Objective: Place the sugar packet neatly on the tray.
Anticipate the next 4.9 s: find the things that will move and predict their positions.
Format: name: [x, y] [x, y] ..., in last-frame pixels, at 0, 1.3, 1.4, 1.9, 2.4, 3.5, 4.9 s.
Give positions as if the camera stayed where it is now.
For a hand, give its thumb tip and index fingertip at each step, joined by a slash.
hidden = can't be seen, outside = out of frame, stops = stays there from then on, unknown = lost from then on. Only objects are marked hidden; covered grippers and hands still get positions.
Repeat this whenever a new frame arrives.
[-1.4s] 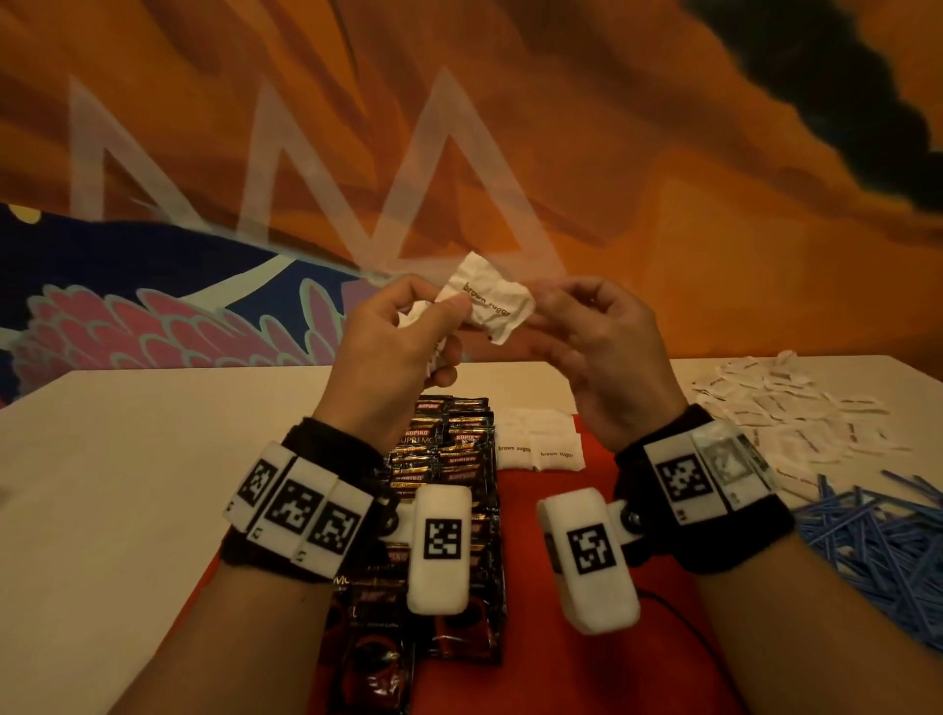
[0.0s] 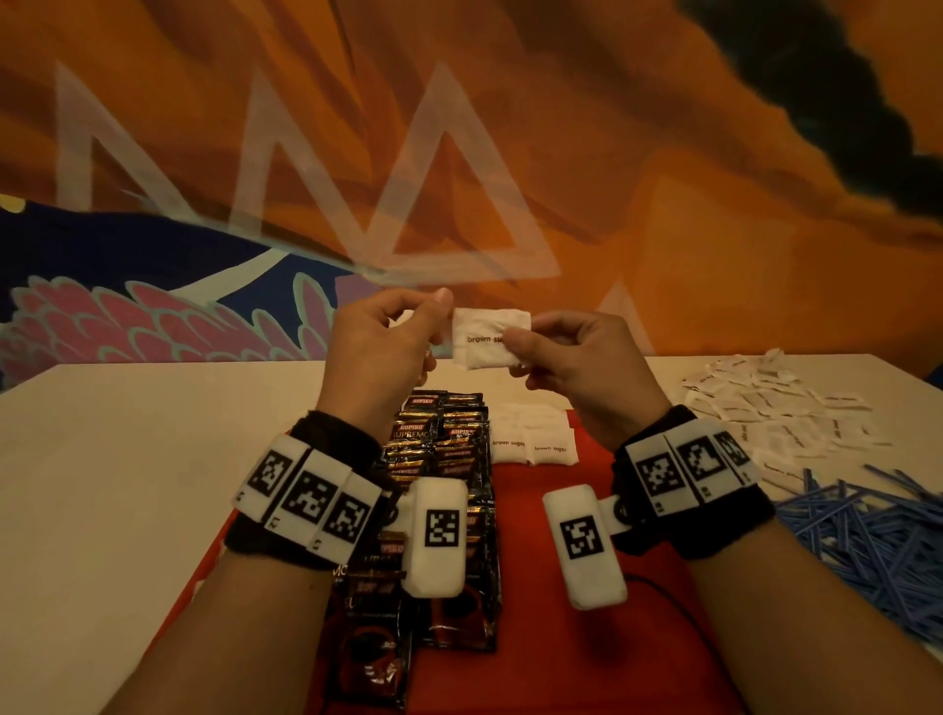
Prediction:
white brown sugar packet: [491, 338] [508, 462] stops
white brown sugar packet: hidden hidden hidden hidden [496, 317] [501, 318] [552, 439]
bunch of white sugar packets: [418, 333] [405, 339] [410, 339] [443, 368] [438, 382] [444, 366] [403, 312]
left hand: [445, 287]/[453, 316] [421, 271]/[431, 295] [424, 271]/[434, 297] [447, 276]/[471, 317] [471, 306]/[497, 330] [483, 314]/[485, 309] [459, 301]/[469, 265]
right hand: [506, 339]/[510, 341] [522, 468]/[513, 452] [517, 452]/[512, 440] [463, 342]/[456, 319] [506, 308]/[512, 313] [510, 323]/[505, 313] [557, 436]/[584, 439]

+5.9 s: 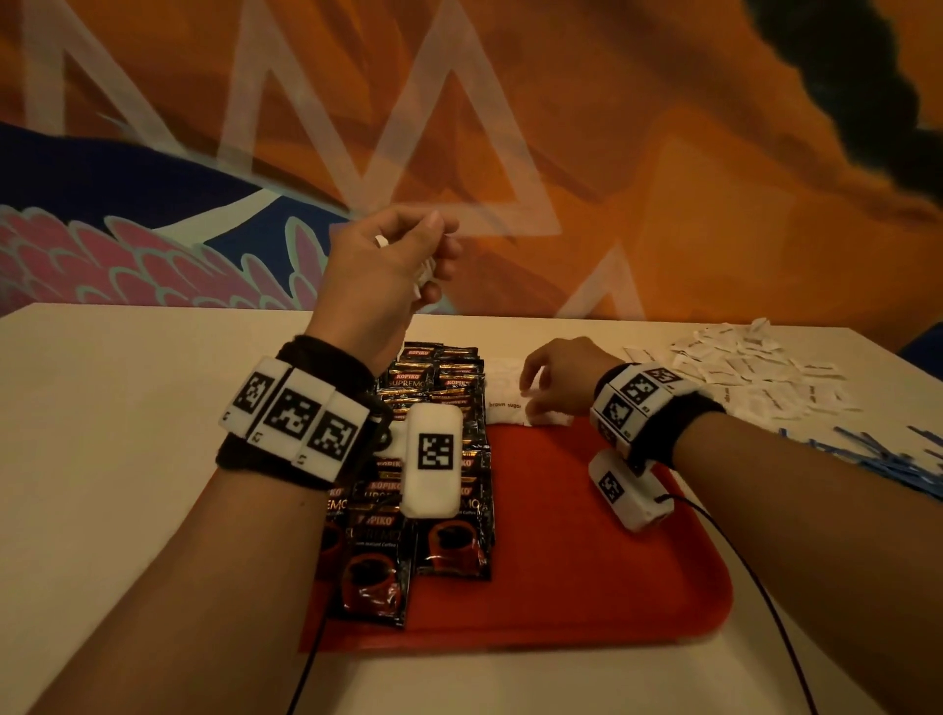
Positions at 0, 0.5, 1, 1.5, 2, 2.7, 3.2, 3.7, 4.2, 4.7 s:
white brown sugar packet: hidden hidden [515, 259] [498, 239] [523, 264] [513, 263] [511, 272] [531, 401] [512, 418] [507, 419]
bunch of white sugar packets: [418, 271] [440, 292] [434, 304] [424, 270] [444, 286] [430, 276] [424, 274] [410, 263] [404, 256] [407, 254]
left hand: [432, 223]/[454, 226] [444, 232]/[475, 246] [443, 254]/[473, 256] [477, 248]/[485, 244] [497, 298]/[493, 293] [495, 263]/[491, 269] [471, 238]/[475, 268] [460, 222]/[462, 255] [456, 216]/[461, 245] [456, 215]/[464, 248]
right hand: [522, 412]/[521, 393] [465, 278]/[463, 250] [532, 248]/[530, 248] [527, 236]/[539, 234] [515, 267]/[541, 245] [522, 246]/[523, 244] [503, 283]/[515, 280] [536, 398]/[547, 404] [511, 414]/[537, 410] [517, 428]/[508, 412]

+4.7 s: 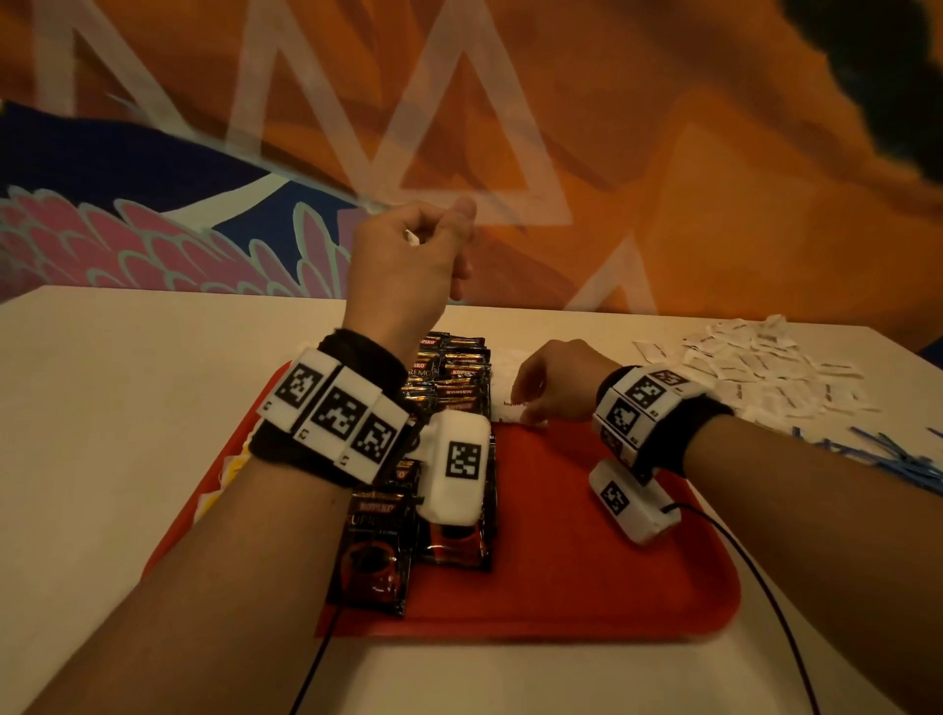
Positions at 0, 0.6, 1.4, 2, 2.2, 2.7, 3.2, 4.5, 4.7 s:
white brown sugar packet: hidden hidden [495, 284] [513, 283] [507, 281] [510, 252] [509, 255] [529, 236] [548, 262]
bunch of white sugar packets: [414, 237] [454, 290] [474, 314] [467, 332] hidden hidden hidden hidden hidden
left hand: [465, 198]/[472, 232] [455, 228]/[481, 237] [490, 251]/[515, 250] [499, 269]/[511, 268] [517, 276]/[507, 289] [499, 250]/[488, 260] [496, 246]/[494, 239] [502, 250]/[518, 197] [511, 262]/[530, 213]
right hand: [523, 420]/[514, 403] [483, 254]/[483, 242] [481, 298]/[498, 281] [515, 278]/[522, 275] [521, 283]/[528, 280] [517, 275]/[536, 255] [538, 237]/[524, 248] [552, 239]/[558, 217] [555, 281]/[551, 281]

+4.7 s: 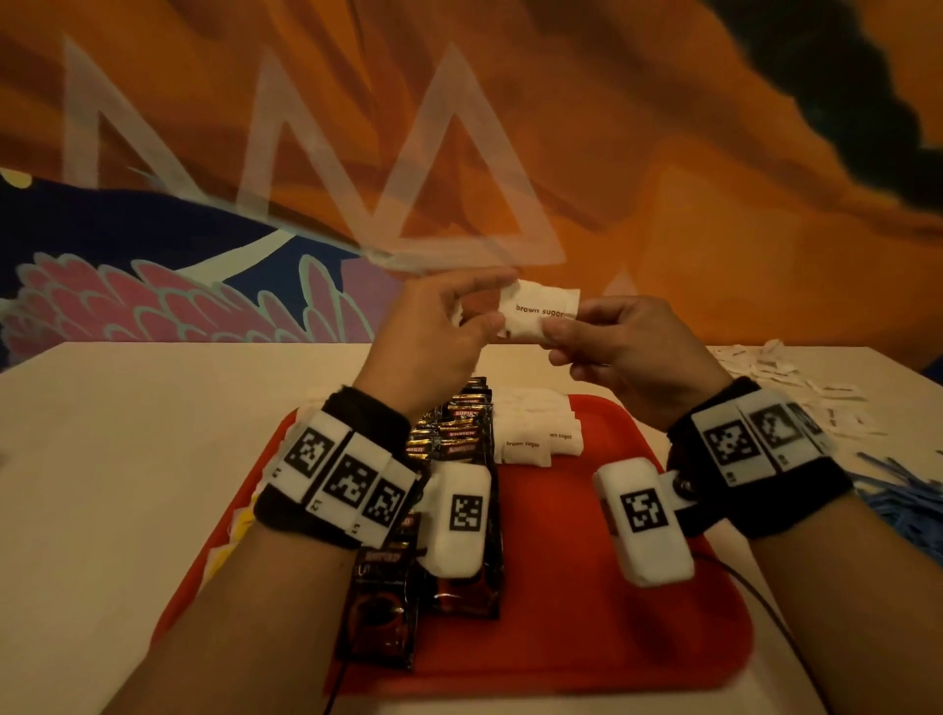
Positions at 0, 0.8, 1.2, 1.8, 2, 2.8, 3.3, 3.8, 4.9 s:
white brown sugar packet: [538, 311] [566, 445] stops
white brown sugar packet: hidden hidden hidden [446, 330] [457, 322] [500, 310] [483, 299] [509, 298] [530, 424]
left hand: [503, 311]/[519, 265] [443, 273]/[457, 234] [445, 275]/[469, 249] [446, 256]/[471, 211] [459, 266]/[473, 206] [495, 278]/[487, 289] [467, 280]/[473, 278] [482, 301]/[483, 292] [456, 269]/[459, 268]
right hand: [547, 327]/[543, 326] [565, 452]/[593, 427] [547, 464]/[541, 444] [449, 315]/[435, 323] [455, 332]/[447, 321] [500, 303]/[503, 303] [487, 342]/[497, 310] [506, 303]/[499, 290] [534, 428]/[546, 412]

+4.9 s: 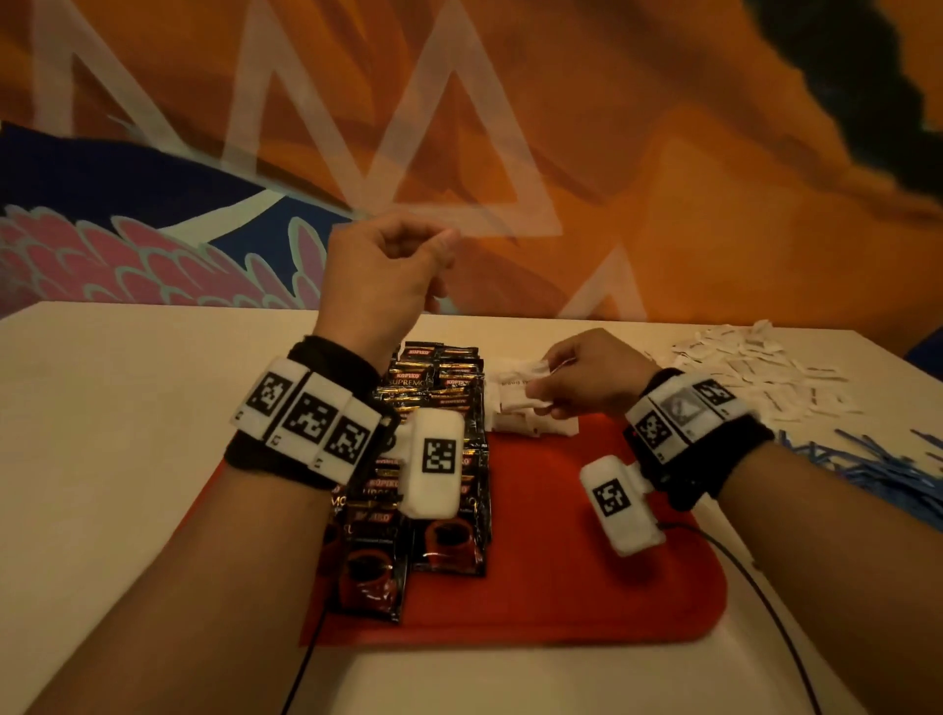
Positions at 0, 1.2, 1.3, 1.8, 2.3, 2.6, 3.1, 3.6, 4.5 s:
white brown sugar packet: [522, 392] [512, 429] stops
handful of white sugar packets: hidden hidden hidden [668, 376] [662, 383] [653, 385] [653, 366] [485, 320] [465, 292]
left hand: [453, 231]/[456, 229] [439, 211]/[444, 212] [440, 210]/[446, 211] [458, 224]/[467, 225] [469, 238]/[474, 237] [470, 245]/[476, 244] [473, 252]/[480, 254] [475, 223]/[536, 253] [483, 266]/[489, 236]
right hand: [525, 397]/[537, 381] [577, 374]/[574, 354] [639, 376]/[633, 349] [676, 391]/[650, 362] [689, 408]/[637, 367] [664, 407]/[620, 365] [655, 366]/[638, 357] [494, 313]/[467, 299] [479, 279]/[503, 282]

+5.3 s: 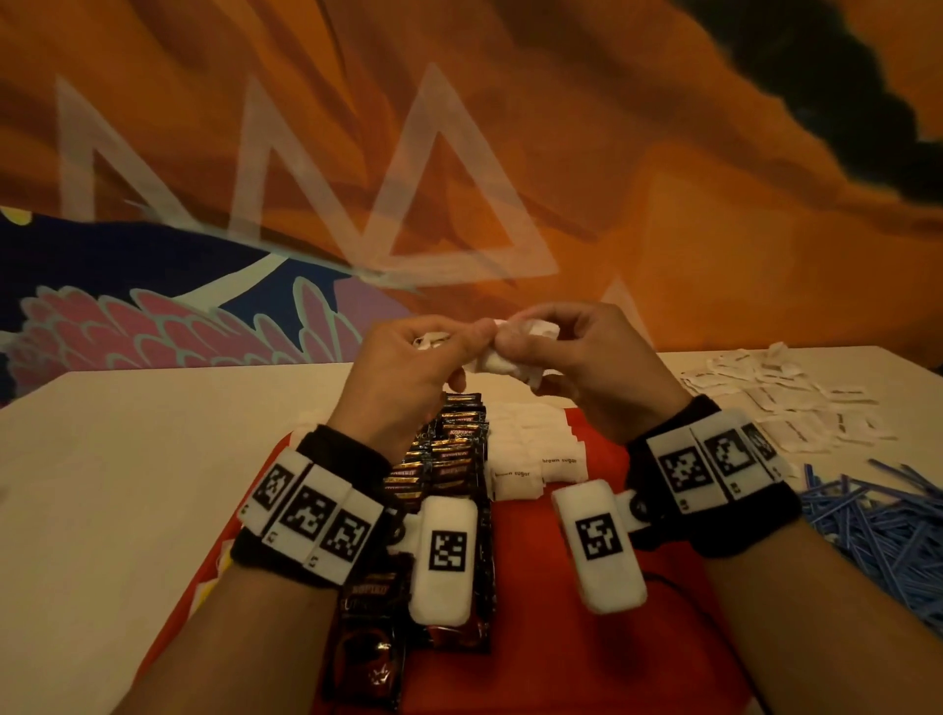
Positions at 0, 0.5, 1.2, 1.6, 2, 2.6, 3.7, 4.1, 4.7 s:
white brown sugar packet: [517, 348] [507, 330] [551, 432] [565, 483] stops
white brown sugar packet: hidden hidden hidden hidden hidden hidden [479, 304] [491, 312] [488, 344]
handful of white sugar packets: [433, 342] [435, 332] [413, 319] [414, 318] [412, 318] [436, 354] [424, 332] [431, 335] [412, 332]
left hand: [490, 320]/[492, 340] [496, 321]/[485, 314] [457, 294]/[466, 317] [460, 291]/[467, 317] [459, 290]/[466, 319] [415, 268]/[460, 321] [482, 314]/[477, 324] [488, 321]/[482, 325] [464, 298]/[463, 323]
right hand: [497, 338]/[501, 334] [490, 357]/[492, 328] [556, 424]/[565, 420] [562, 465]/[578, 454] [551, 475]/[554, 452] [485, 351]/[487, 343] [508, 295]/[520, 298] [513, 300]/[504, 306] [500, 352]/[499, 342]

